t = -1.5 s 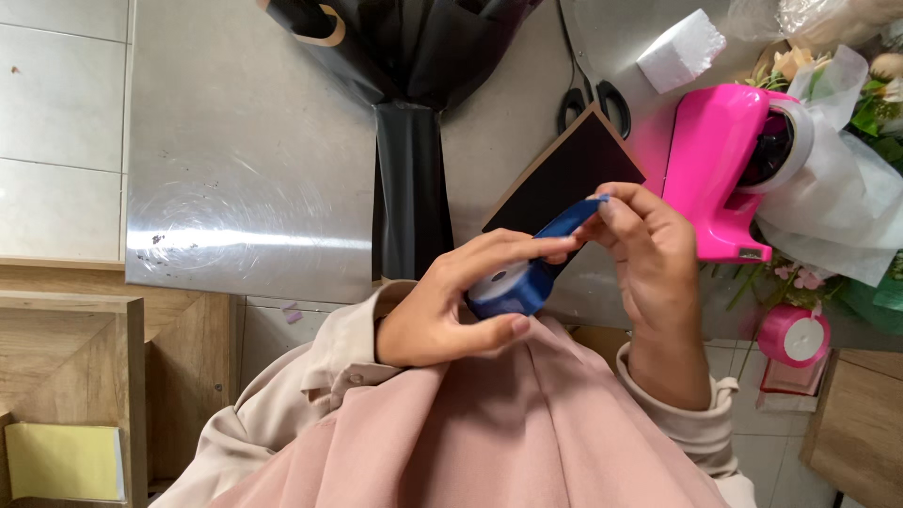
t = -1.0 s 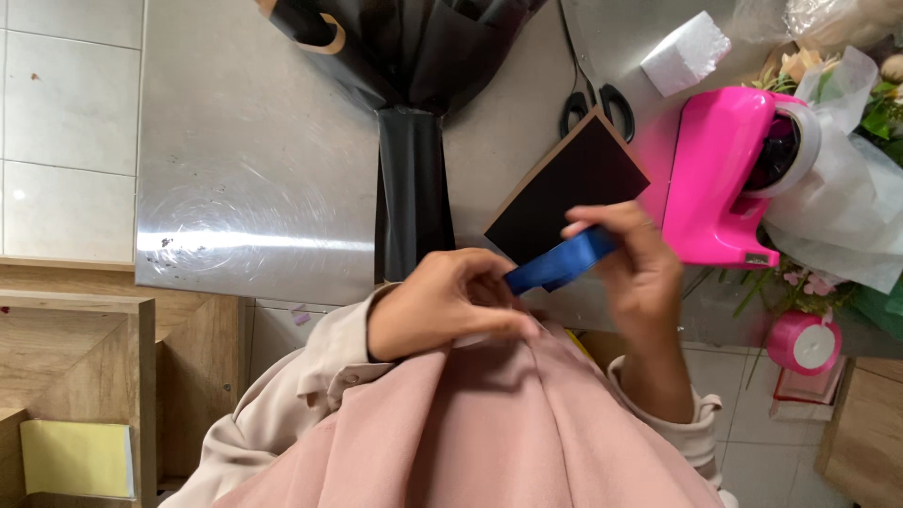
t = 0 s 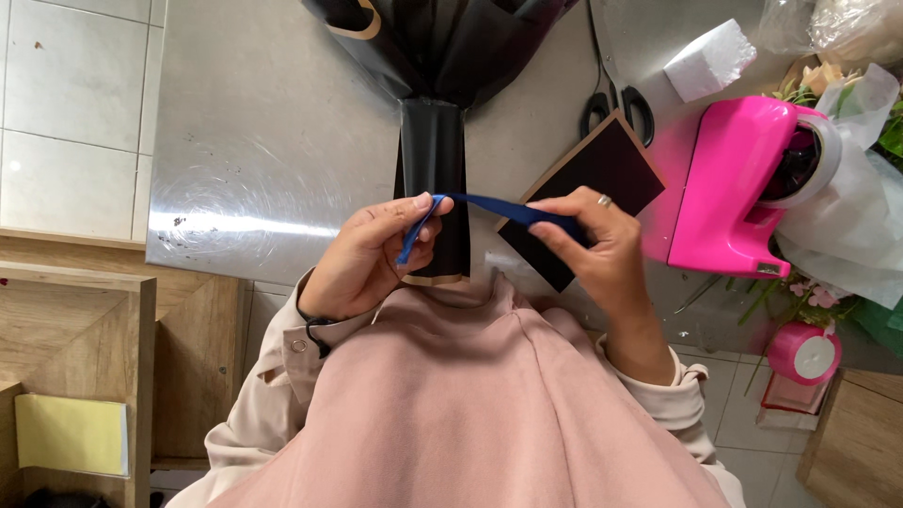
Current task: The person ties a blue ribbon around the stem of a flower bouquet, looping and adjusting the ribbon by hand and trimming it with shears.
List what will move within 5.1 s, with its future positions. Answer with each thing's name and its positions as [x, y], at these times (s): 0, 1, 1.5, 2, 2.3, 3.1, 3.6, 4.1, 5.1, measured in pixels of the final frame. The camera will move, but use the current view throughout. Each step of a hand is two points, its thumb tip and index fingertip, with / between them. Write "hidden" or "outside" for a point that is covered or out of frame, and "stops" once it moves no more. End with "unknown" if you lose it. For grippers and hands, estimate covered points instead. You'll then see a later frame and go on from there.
black-wrapped flower bouquet: [432, 96] [428, 96] [473, 121] [455, 128] stops
blue ribbon spool: [571, 229] [601, 209] stops
length of blue satin ribbon: [473, 202] [534, 161] [477, 152] [416, 142] [414, 136] [627, 253] [623, 234] [645, 304] [608, 219]
left hand: [424, 196]/[444, 210] [472, 137]/[410, 129] [445, 129]/[436, 158] [303, 98]/[287, 46] [193, 85]/[167, 28] [586, 203]/[659, 170] [565, 244]/[596, 216] [610, 280]/[650, 243] [580, 166]/[618, 138]
right hand: [529, 224]/[530, 202] [576, 146]/[576, 161] [497, 173]/[488, 175] [607, 181]/[598, 192] [633, 151]/[623, 163] [573, 269]/[560, 159] [591, 280]/[591, 233] [663, 240]/[639, 261] [652, 283]/[672, 274]

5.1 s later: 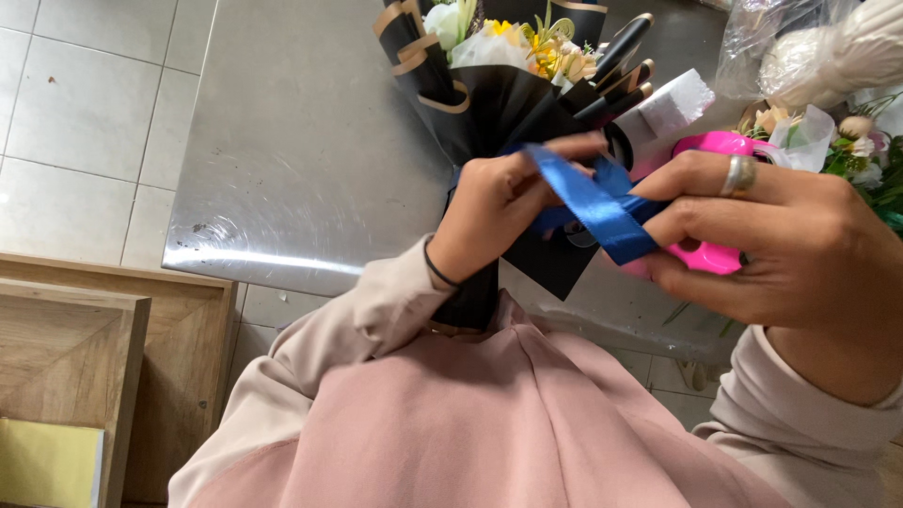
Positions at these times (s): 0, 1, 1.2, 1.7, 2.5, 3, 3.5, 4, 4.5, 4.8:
black-wrapped flower bouquet: [497, 124] [497, 124] [497, 124] [497, 124] [451, 117] [452, 125] [449, 133] [475, 131] [478, 156] [476, 158]
length of blue satin ribbon: [593, 205] [439, 185] [439, 179] [439, 191] [457, 177] [457, 177] [465, 192] [503, 184] [487, 180] [479, 203]
left hand: [567, 171]/[597, 147] [270, 180]/[277, 183] [312, 191]/[259, 175] [420, 208]/[408, 211] [441, 190]/[400, 158] [445, 200]/[403, 181] [448, 209]/[409, 184] [474, 171]/[476, 153] [477, 217]/[443, 194] [469, 211]/[479, 202]
right hand: [631, 254]/[646, 245] [654, 198]/[636, 185] [621, 203]/[624, 189] [469, 217]/[473, 212] [452, 196]/[479, 199] [455, 179]/[486, 176] [473, 214]/[489, 220] [510, 193]/[520, 199] [509, 183]/[521, 201] [527, 209]/[533, 209]

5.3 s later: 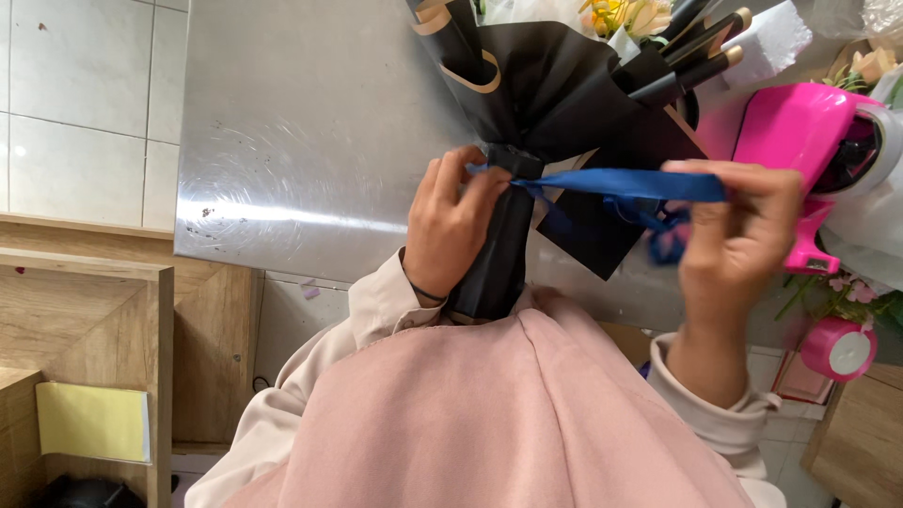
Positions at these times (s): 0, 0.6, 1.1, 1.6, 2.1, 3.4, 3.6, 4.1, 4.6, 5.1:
length of blue satin ribbon: [578, 182] [511, 178] [533, 221] [523, 219] [534, 210] [469, 146] [473, 157] [469, 159] [477, 151] [504, 179]
left hand: [501, 176]/[497, 176] [488, 176]/[496, 169] [452, 170]/[484, 142] [462, 157]/[474, 134] [465, 162]/[473, 152] [471, 150]/[432, 116] [452, 178]/[434, 118] [462, 139]/[432, 102] [472, 162]/[447, 120] [489, 161]/[465, 114]
right hand: [708, 181]/[722, 179] [504, 197]/[511, 172] [567, 264]/[593, 212] [582, 279]/[591, 276] [604, 269]/[605, 275] [519, 262]/[545, 186] [490, 210]/[496, 204] [491, 238]/[481, 200] [508, 175]/[509, 163] [524, 252]/[526, 232]

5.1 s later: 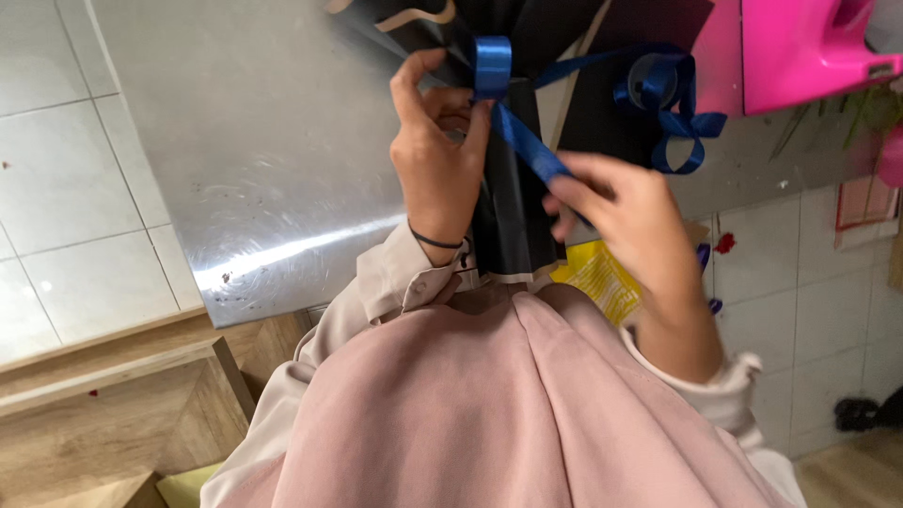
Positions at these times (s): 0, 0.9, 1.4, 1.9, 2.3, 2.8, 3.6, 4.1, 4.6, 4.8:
length of blue satin ribbon: [505, 116] [500, 121] [469, 85] [471, 86] [496, 75] [524, 116] [542, 113] [516, 95] [508, 94] [506, 93]
left hand: [482, 104]/[438, 62] [491, 95]/[443, 69] [487, 99]/[433, 65] [494, 109]/[440, 70] [486, 108]/[448, 66] [481, 96]/[483, 82] [515, 96]/[519, 77] [501, 103]/[501, 79] [486, 98]/[485, 48] [503, 98]/[487, 51]
right hand: [554, 185]/[546, 164] [590, 271]/[595, 253] [504, 129]/[522, 100] [499, 108]/[510, 98] [516, 104]/[520, 93] [585, 79]/[596, 43] [560, 98]/[551, 91] [510, 112]/[505, 93] [532, 74]/[522, 99] [525, 91]/[519, 99]

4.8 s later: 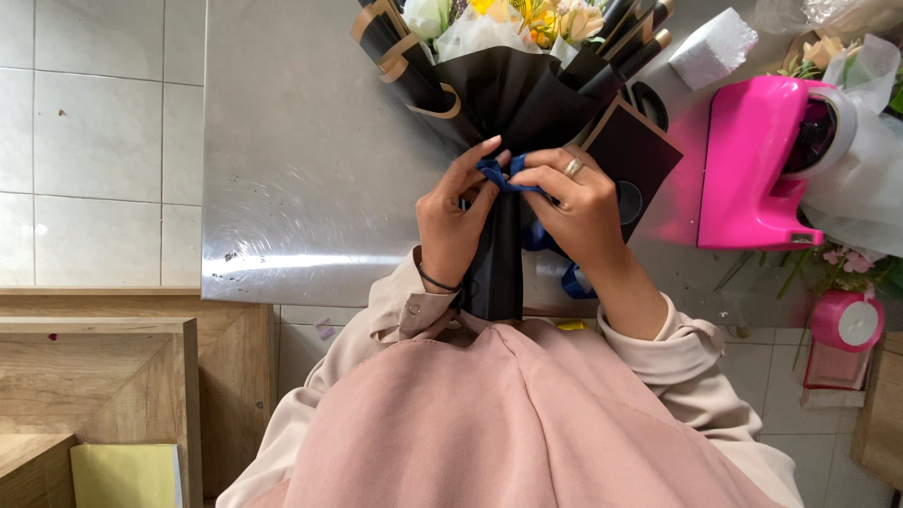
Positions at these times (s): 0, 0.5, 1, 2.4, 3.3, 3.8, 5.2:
length of blue satin ribbon: [504, 174] [507, 179] [494, 173] [441, 182] [666, 134] [780, 119] [851, 166]
left hand: [500, 177]/[494, 139] [511, 179]/[508, 135] [462, 173]/[462, 145] [324, 219]/[363, 264] [728, 144]/[685, 84] [734, 121]/[806, 25] [869, 119]/[880, 113]
right hand: [520, 176]/[512, 180] [519, 180]/[515, 183] [530, 162]/[534, 162] [534, 170]/[544, 156] [718, 213]/[702, 141] [885, 148]/outside [652, 101]/[642, 77]

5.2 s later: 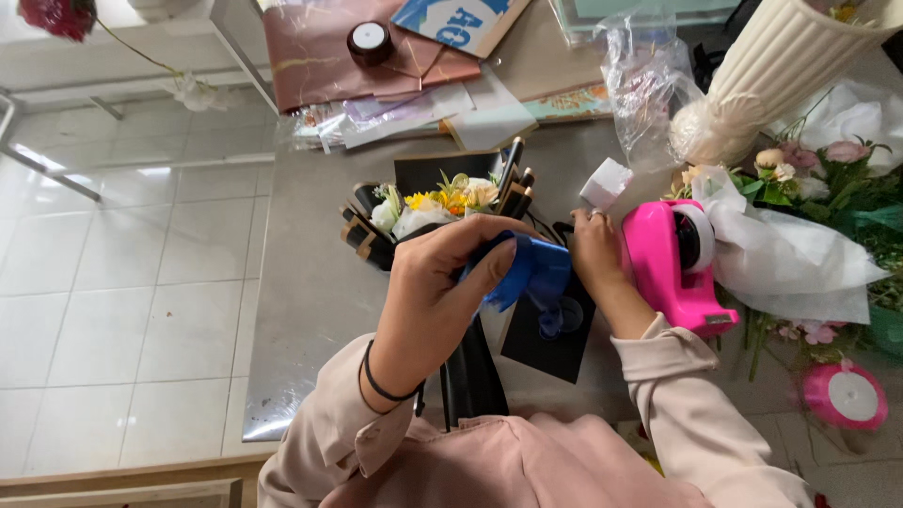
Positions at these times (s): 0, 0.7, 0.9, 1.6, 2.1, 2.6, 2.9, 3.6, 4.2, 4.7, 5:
length of blue satin ribbon: [525, 265] [572, 153] [577, 177] [562, 177] [558, 206] [562, 208] [564, 210] [455, 313] [452, 302] [434, 311] [431, 300]
black-handled scissors: [557, 231] [557, 231] [572, 223] [631, 290] [617, 300] [613, 300] [607, 305] [588, 246] [577, 258] stops
left hand: [512, 245]/[531, 239] [565, 150]/[514, 208] [570, 165]/[546, 187] [551, 168]/[536, 192] [555, 197]/[536, 216] [563, 202]/[555, 232] [567, 199]/[562, 238] [312, 349]/[447, 422] [457, 298]/[438, 297] [403, 319]/[417, 304] [438, 309]/[410, 293]
right hand: [587, 229]/[574, 215] [557, 241]/[552, 223] [561, 238]/[561, 215] [599, 346]/[575, 333] [573, 351]/[579, 326] [579, 343]/[585, 327] [577, 346]/[584, 333] [589, 273]/[602, 253] [464, 321]/[480, 310] [485, 298]/[485, 300] [471, 294]/[464, 287]

